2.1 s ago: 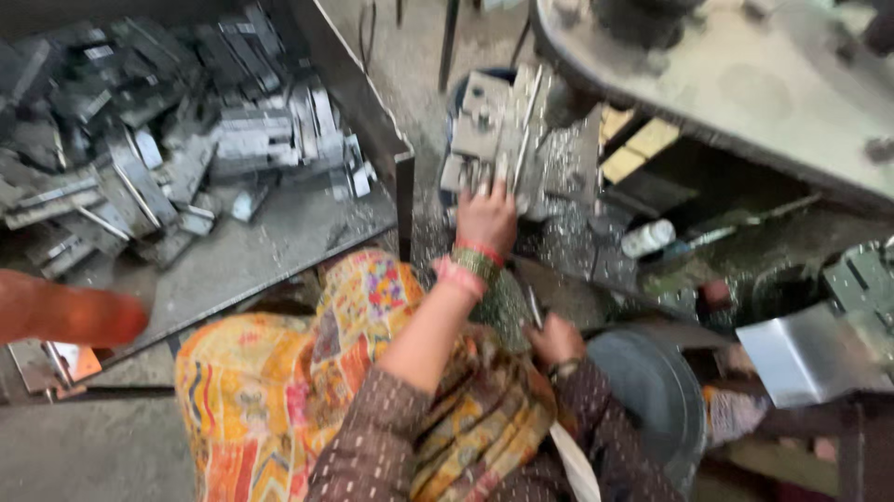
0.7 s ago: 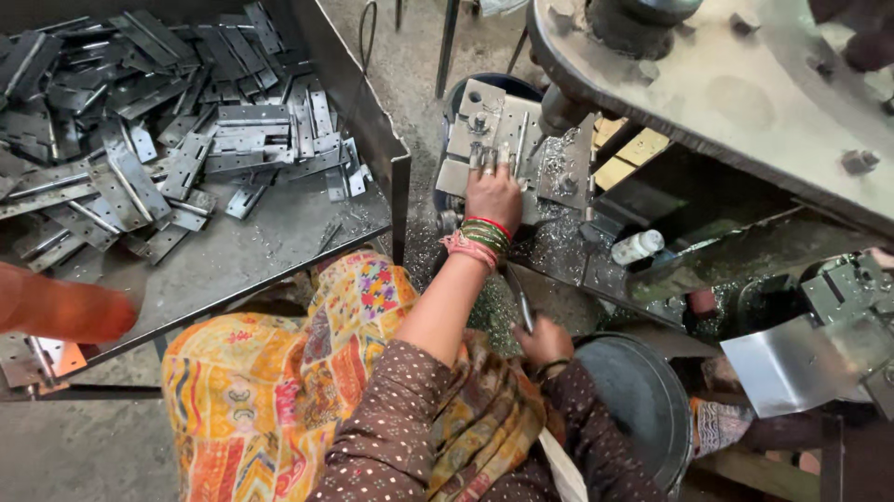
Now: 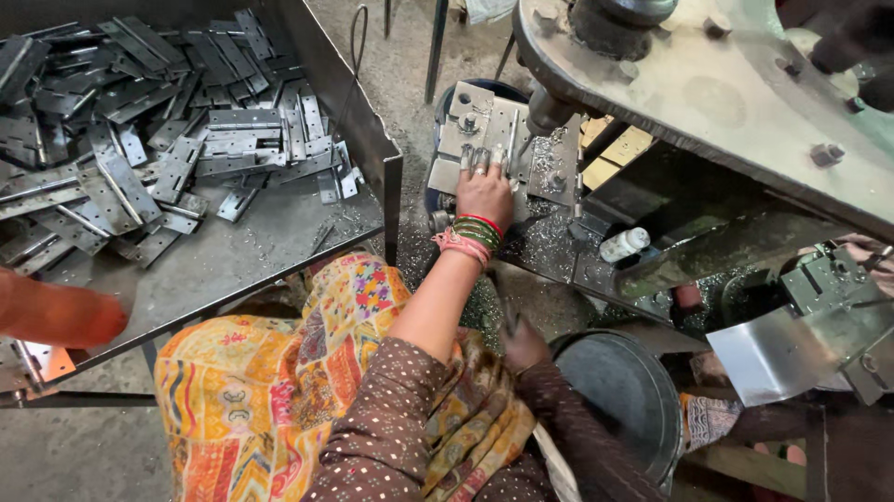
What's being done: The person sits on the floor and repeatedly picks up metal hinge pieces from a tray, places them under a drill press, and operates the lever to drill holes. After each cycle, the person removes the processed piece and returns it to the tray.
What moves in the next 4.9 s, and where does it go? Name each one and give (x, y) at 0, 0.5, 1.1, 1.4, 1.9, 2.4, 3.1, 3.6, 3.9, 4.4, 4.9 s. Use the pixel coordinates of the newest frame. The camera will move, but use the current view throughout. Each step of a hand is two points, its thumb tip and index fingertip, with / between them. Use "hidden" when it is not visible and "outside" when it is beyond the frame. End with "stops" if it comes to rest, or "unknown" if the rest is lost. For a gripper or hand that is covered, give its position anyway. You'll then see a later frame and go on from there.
steel drill press lever: (508, 312) (519, 301) (523, 306) (522, 303) (518, 303) (521, 301) (540, 301) (537, 303) (516, 313) (520, 304) (502, 316)
steel hinge with holes: (508, 137) (510, 123) (503, 133) (486, 205) (467, 183) (468, 191) (501, 200) (497, 182) (499, 181) (497, 177) (491, 182)
left hand: (501, 187)/(499, 187) (497, 168)/(497, 168) (499, 187)/(496, 188) (498, 255)/(494, 233) (524, 190)/(530, 180) (487, 221)/(475, 199) (509, 224)/(499, 207) (508, 213)/(504, 209) (504, 212)/(501, 207) (492, 213)/(490, 204) (484, 221)/(482, 214)
right hand: (497, 320)/(511, 315) (505, 322)/(530, 325) (508, 322)/(532, 326) (509, 323)/(534, 325) (506, 325)/(532, 329) (508, 325)/(537, 326) (523, 323)/(547, 320) (523, 325)/(551, 319) (502, 335)/(523, 324) (509, 326)/(533, 326) (491, 331)/(508, 324)

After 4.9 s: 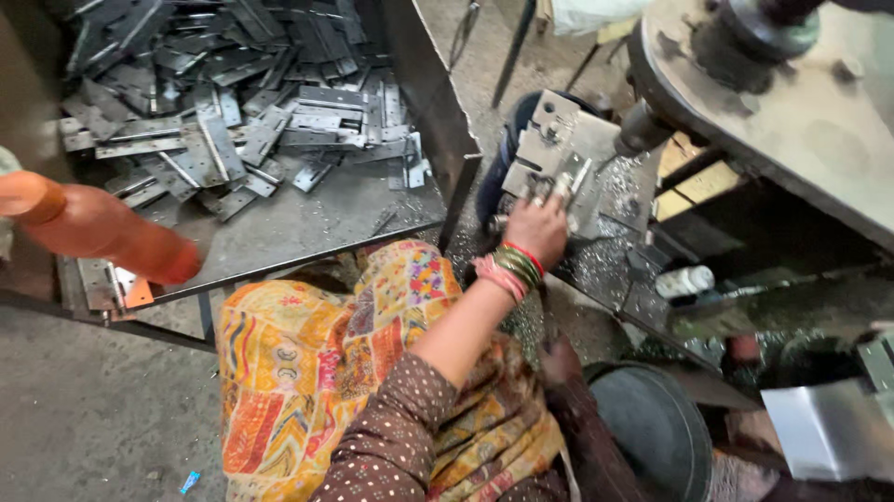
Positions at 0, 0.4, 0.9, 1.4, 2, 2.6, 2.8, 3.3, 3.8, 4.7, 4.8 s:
steel drill press lever: (548, 321) (550, 323) (572, 315) (566, 317) (552, 327) (551, 324) (545, 326) (548, 323) (578, 315) (573, 312) (571, 313)
steel hinge with holes: (576, 184) (583, 164) (590, 149) (589, 147) (585, 155) (593, 153) (591, 152) (601, 134) (583, 142) stops
steel hinge with holes: (327, 121) (327, 121) (327, 121) (327, 121) (327, 121) (327, 121) (327, 121) (327, 121) (327, 121) (324, 158) (345, 167)
steel hinge with holes: (320, 142) (320, 142) (320, 142) (320, 142) (320, 142) (320, 142) (320, 142) (320, 142) (320, 142) (317, 158) (335, 170)
left hand: (557, 222)/(555, 215) (575, 203)/(571, 200) (580, 189)/(576, 186) (572, 202)/(571, 199) (569, 204)/(565, 203) (574, 204)/(571, 200) (569, 210)/(565, 209) (581, 179)/(574, 179) (453, 205)/(461, 180) (330, 173)/(334, 165) (337, 181)/(342, 170)
right hand: (534, 333)/(551, 330) (539, 335)/(558, 330) (556, 333)/(579, 343) (551, 335)/(574, 339) (537, 339)/(549, 331) (539, 332)/(558, 333) (532, 336)/(549, 329) (538, 337)/(555, 331) (559, 333)/(584, 341) (556, 330)/(577, 342) (553, 333)/(577, 343)

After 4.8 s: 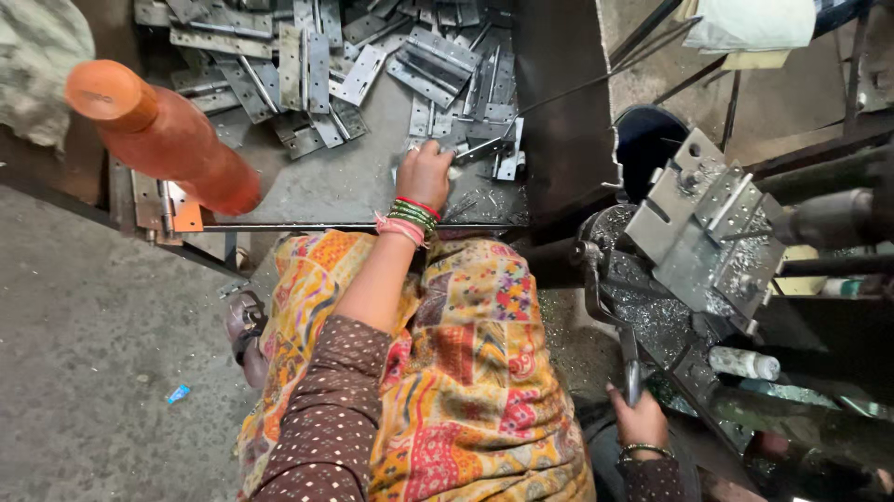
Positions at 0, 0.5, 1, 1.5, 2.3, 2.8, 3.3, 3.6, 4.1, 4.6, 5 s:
steel drill press lever: (631, 372) (628, 375) (636, 379) (632, 380) (628, 381) (625, 379) (615, 381) (610, 380) stops
steel hinge with holes: (454, 149) (407, 167) (371, 147) (370, 152) (393, 153) (371, 201) (383, 214) (552, 169) (587, 182) (582, 204) (659, 294)
steel hinge with holes: (450, 155) (402, 175) (385, 185) hidden hidden hidden (357, 194) stops
left hand: (443, 164)/(452, 153) (378, 144)/(363, 144) (355, 157)/(332, 146) (375, 175)/(318, 140) (386, 162)/(385, 148) (388, 201)/(389, 190) (369, 218)/(342, 205) (506, 206)/(497, 165) (564, 216)/(563, 194) (569, 213)/(568, 210) (636, 306)/(629, 280)
right hand: (607, 386)/(626, 403) (607, 393)/(623, 399) (614, 397)/(629, 413) (610, 395)/(627, 417) (605, 395)/(624, 403) (601, 394)/(620, 410) (592, 394)/(612, 406) (589, 394)/(608, 404) (589, 394)/(601, 402) (589, 395)/(605, 402) (588, 400)/(601, 411)

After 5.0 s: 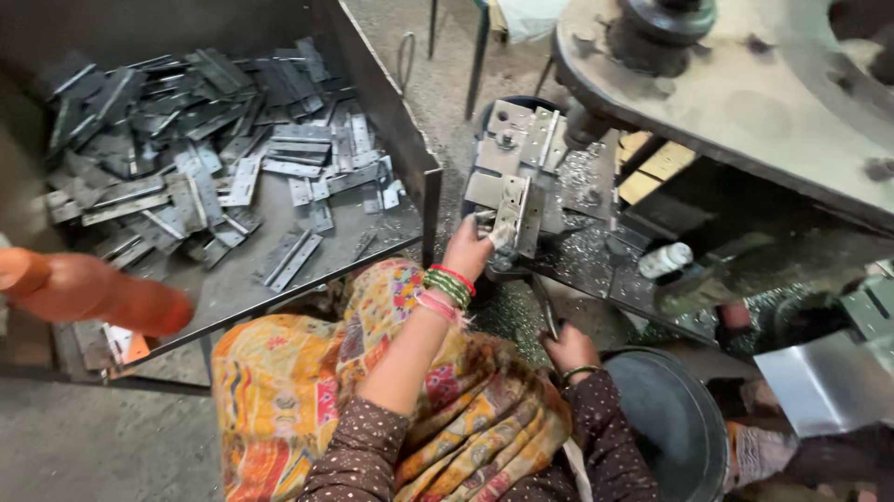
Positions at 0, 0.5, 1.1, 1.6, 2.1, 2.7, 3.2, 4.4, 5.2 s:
steel hinge with holes: (546, 139) (546, 139) (556, 128) (557, 127) (557, 124) hidden hidden hidden hidden
steel hinge with holes: (518, 215) (541, 201) (545, 189) (549, 190) (547, 186) (551, 169) (562, 149) (556, 191) (536, 190)
left hand: (501, 231)/(492, 216) (548, 234)/(535, 200) (540, 214)/(537, 201) (539, 223)/(537, 210) (534, 225)/(533, 214) (539, 210)/(536, 204) (552, 193)/(550, 186) (544, 245)/(545, 228) (558, 205)/(546, 178)
right hand: (539, 335)/(559, 341) (541, 328)/(568, 329) (539, 333)/(560, 332) (545, 333)/(569, 336) (527, 339)/(546, 322) (530, 335)/(547, 325) (535, 336)/(555, 324) (551, 331)/(578, 338) (552, 331)/(575, 338)

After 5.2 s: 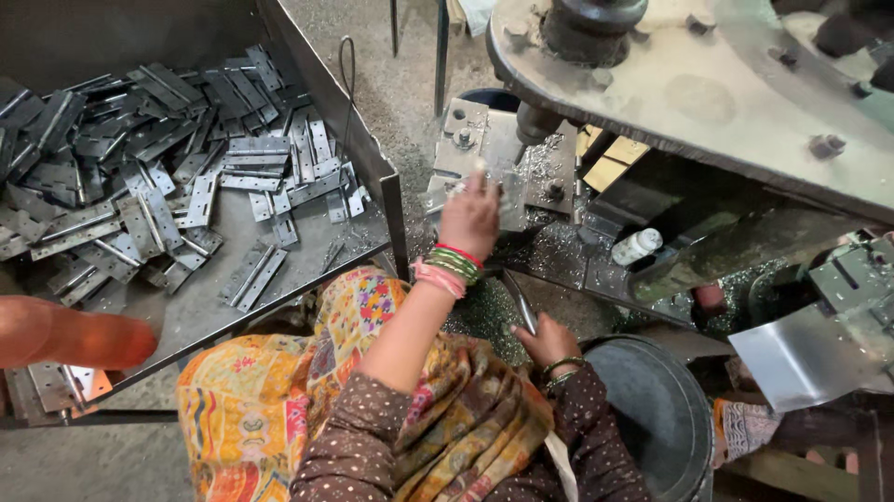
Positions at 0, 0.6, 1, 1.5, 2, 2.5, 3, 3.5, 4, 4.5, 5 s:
steel drill press lever: (522, 307) (523, 309) (506, 319) (512, 321) (530, 308) (527, 308) (512, 320) (523, 318) (541, 314) (549, 295) (535, 307)
steel hinge with holes: (478, 192) (501, 185) (499, 185) (501, 166) (496, 167) (499, 169) (507, 151) (508, 132) (498, 139) stops
steel hinge with holes: (253, 276) (253, 276) (253, 276) (253, 276) (253, 276) (253, 276) (253, 276) (253, 276) (253, 276) (249, 260) (263, 225)
left hand: (500, 206)/(487, 180) (496, 214)/(492, 202) (495, 221)/(491, 210) (499, 204)/(497, 197) (501, 224)/(484, 199) (492, 215)/(491, 207) (503, 187)/(501, 186) (497, 164)/(500, 162) (470, 210)/(471, 192) (265, 267)/(236, 252) (246, 239)/(252, 241)
right hand: (512, 329)/(537, 333) (513, 329)/(538, 333) (497, 333)/(513, 324) (505, 332)/(523, 323) (518, 328)/(542, 331) (515, 329)/(541, 330) (505, 336)/(528, 315) (513, 331)/(532, 330) (528, 329)/(545, 333) (538, 320)/(564, 328) (523, 331)/(548, 333)

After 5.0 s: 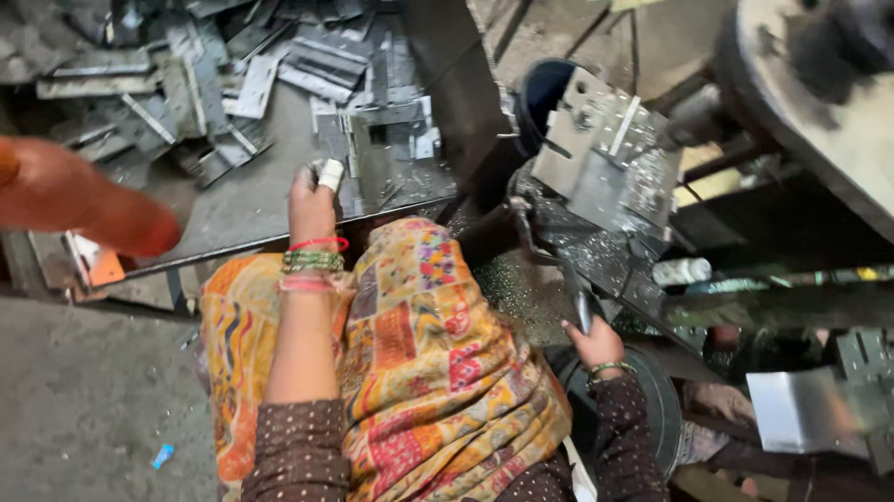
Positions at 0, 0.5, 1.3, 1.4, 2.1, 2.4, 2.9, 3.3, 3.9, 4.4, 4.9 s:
steel drill press lever: (580, 304) (569, 310) (566, 303) (567, 304) (545, 314) (563, 309) (554, 314) (553, 317) (558, 314) (564, 310) (556, 314)
steel hinge with holes: (358, 146) (613, 97) (603, 195) (615, 211) (615, 190) (614, 185) (619, 163) (618, 173) (626, 149) (633, 139) (634, 134)
left hand: (336, 157)/(337, 159) (551, 180)/(570, 126) (560, 236)/(595, 214) (579, 248)/(612, 226) (590, 221)/(588, 211) (587, 222)/(587, 209) (590, 210)/(584, 209) (596, 208)/(589, 205) (599, 192)/(592, 197) (600, 182)/(594, 184) (601, 173)/(594, 176)
right hand: (563, 323)/(583, 331) (555, 326)/(573, 334) (551, 324)/(572, 326) (552, 325)/(574, 327) (537, 325)/(552, 323) (548, 327)/(564, 325) (542, 328)/(558, 328) (544, 326)/(557, 329) (547, 326)/(558, 331) (552, 327)/(570, 335) (545, 330)/(556, 330)

